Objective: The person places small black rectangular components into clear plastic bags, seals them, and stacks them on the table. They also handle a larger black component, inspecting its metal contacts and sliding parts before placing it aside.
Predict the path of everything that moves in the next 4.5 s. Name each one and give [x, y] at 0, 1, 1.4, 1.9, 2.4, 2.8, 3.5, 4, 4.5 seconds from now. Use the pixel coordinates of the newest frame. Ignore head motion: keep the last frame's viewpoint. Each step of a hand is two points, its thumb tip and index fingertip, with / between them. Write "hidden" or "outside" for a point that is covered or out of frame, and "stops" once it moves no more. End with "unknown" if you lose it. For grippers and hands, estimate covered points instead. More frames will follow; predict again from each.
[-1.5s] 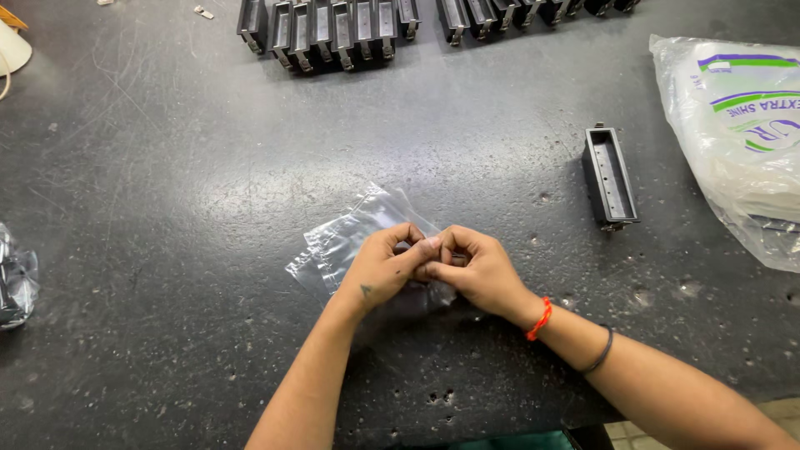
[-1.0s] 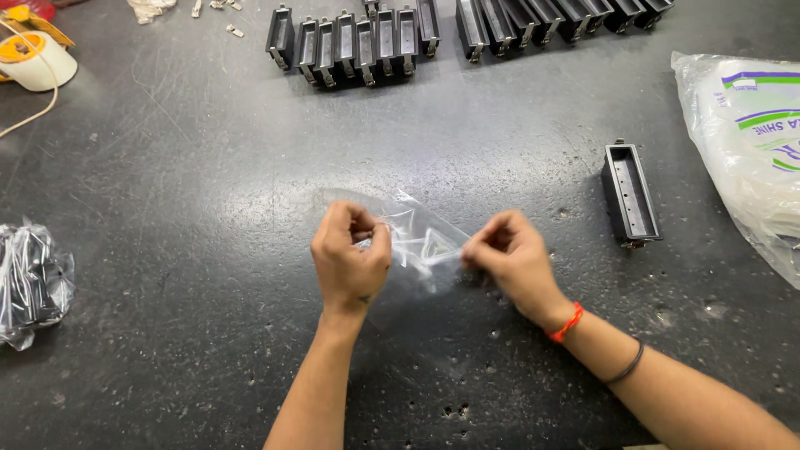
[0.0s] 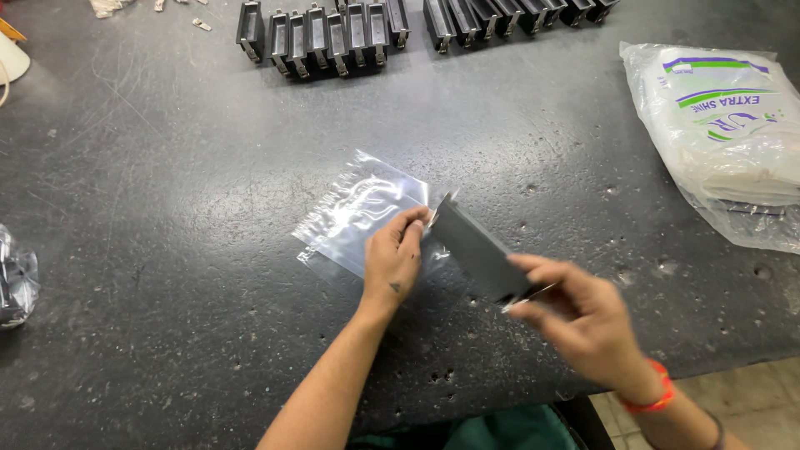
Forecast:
black rectangular component: [479, 250] [460, 239] [445, 205] [430, 184] [441, 189] [460, 178] [465, 185] [475, 204] [478, 196]
clear plastic bag: [371, 219] [464, 230] [441, 203] [429, 188] [445, 191] [458, 178] [463, 184] [476, 201] [483, 197]
left hand: [416, 222]/[425, 209] [467, 273]/[498, 244] [441, 247]/[440, 234] [412, 235]/[412, 229] [402, 229]/[397, 227] [422, 242]/[419, 241] [425, 247]/[424, 242] [422, 245]/[416, 247] [439, 251]/[427, 254]
right hand: [519, 313]/[526, 288] [473, 309]/[480, 280] [464, 257]/[463, 220] [427, 232]/[427, 219] [419, 237]/[420, 225] [430, 231]/[435, 215] [435, 229]/[444, 225] [445, 256]/[451, 249] [445, 241]/[452, 226]

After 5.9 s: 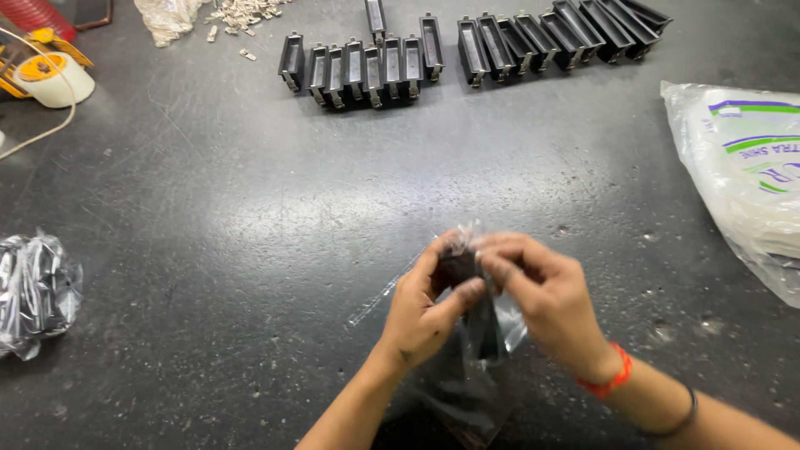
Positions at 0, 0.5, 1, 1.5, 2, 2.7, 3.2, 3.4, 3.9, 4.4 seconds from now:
black rectangular component: [475, 304] outside outside outside outside outside [293, 443] [293, 372] [302, 366] [308, 356]
clear plastic bag: [478, 312] outside outside outside outside outside [303, 440] [296, 371] [306, 367] [313, 358]
left hand: [478, 282]/[458, 227] outside/[484, 445] outside outside outside outside [228, 420]/[228, 403] [238, 339]/[237, 334] [253, 332]/[255, 321] [264, 330]/[273, 314]
right hand: [496, 263]/[483, 256] outside outside outside outside outside outside/[372, 410] [358, 383]/[345, 349] [329, 268]/[335, 265] [335, 255]/[343, 253]

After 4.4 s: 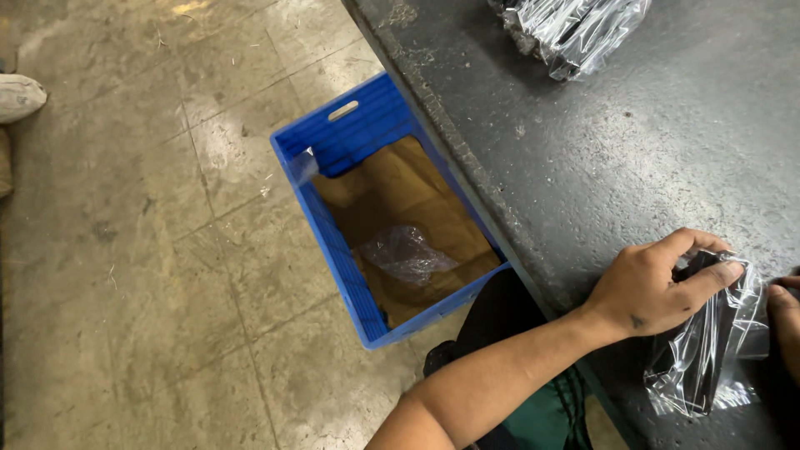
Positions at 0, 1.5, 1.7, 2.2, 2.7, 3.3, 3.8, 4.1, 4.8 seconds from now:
black rectangular component: [708, 328] [700, 317] [620, 248] [532, 31] [623, 164] [764, 88] outside hidden hidden
clear plastic bag: [710, 334] [700, 326] [630, 254] [536, 31] [629, 168] [784, 85] outside hidden hidden
left hand: [734, 273]/[717, 259] [721, 260]/[727, 245] [602, 176]/[602, 167] [486, 4]/outside [599, 134]/[597, 93] [653, 116]/[690, 90] [716, 74]/[703, 53] [796, 364]/outside outside

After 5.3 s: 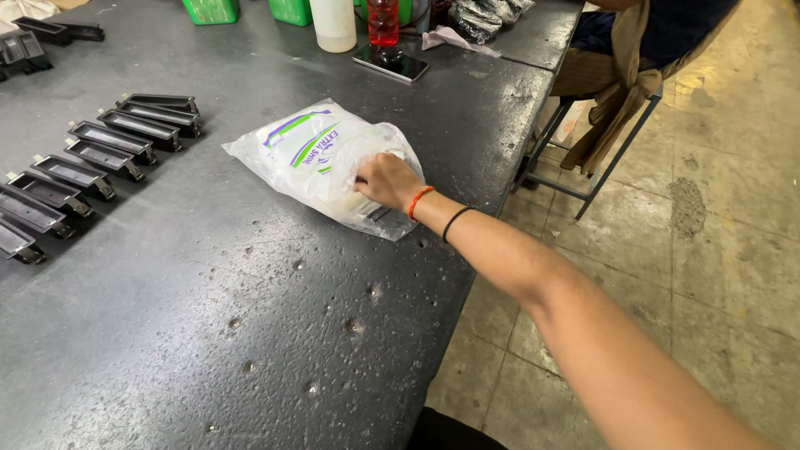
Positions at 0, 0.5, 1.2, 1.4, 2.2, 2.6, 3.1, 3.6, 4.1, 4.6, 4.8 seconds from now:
right hand: [346, 180]/[351, 178] [349, 168]/[356, 176] [158, 448]/[149, 407] [174, 420]/[162, 379] [196, 429]/[210, 429] [185, 445]/[198, 440] [178, 444]/[196, 439] outside outside/[212, 434] [177, 424]/[182, 405] outside

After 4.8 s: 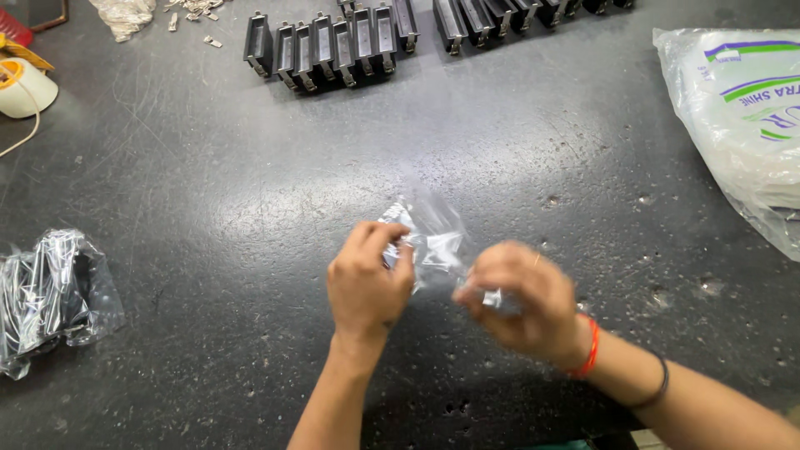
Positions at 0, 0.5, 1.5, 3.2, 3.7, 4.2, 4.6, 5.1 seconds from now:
clear plastic bag: [428, 244] [442, 248] [406, 234] [401, 255] [376, 268] [383, 317] [437, 297] [488, 310]
black rectangular component: outside outside outside hidden [567, 229] [546, 350] [511, 379] [498, 312]
left hand: [398, 247]/[400, 235] [479, 290]/[477, 265] [472, 272]/[467, 259] [464, 250]/[449, 259] [443, 243]/[441, 239] [453, 286]/[454, 275] [517, 341]/[517, 329] [475, 380]/[452, 345]
right hand: [463, 289]/[473, 279] [454, 288]/[435, 245] [377, 272]/[372, 235] unknown

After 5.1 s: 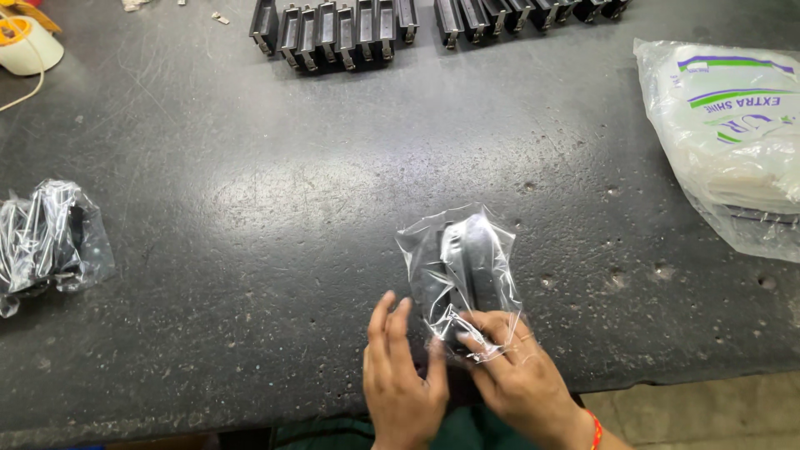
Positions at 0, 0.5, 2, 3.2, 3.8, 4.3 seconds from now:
clear plastic bag: [460, 278] [465, 275] [464, 303] outside outside outside
black rectangular component: [469, 281] [469, 269] [464, 289] outside outside outside
left hand: [442, 338]/[422, 304] [436, 336]/[433, 339] [421, 350]/[411, 310] outside/[481, 444] outside outside
right hand: [470, 361]/[464, 337] [452, 328]/[453, 309] [494, 347]/[480, 335] outside/[492, 441] outside outside

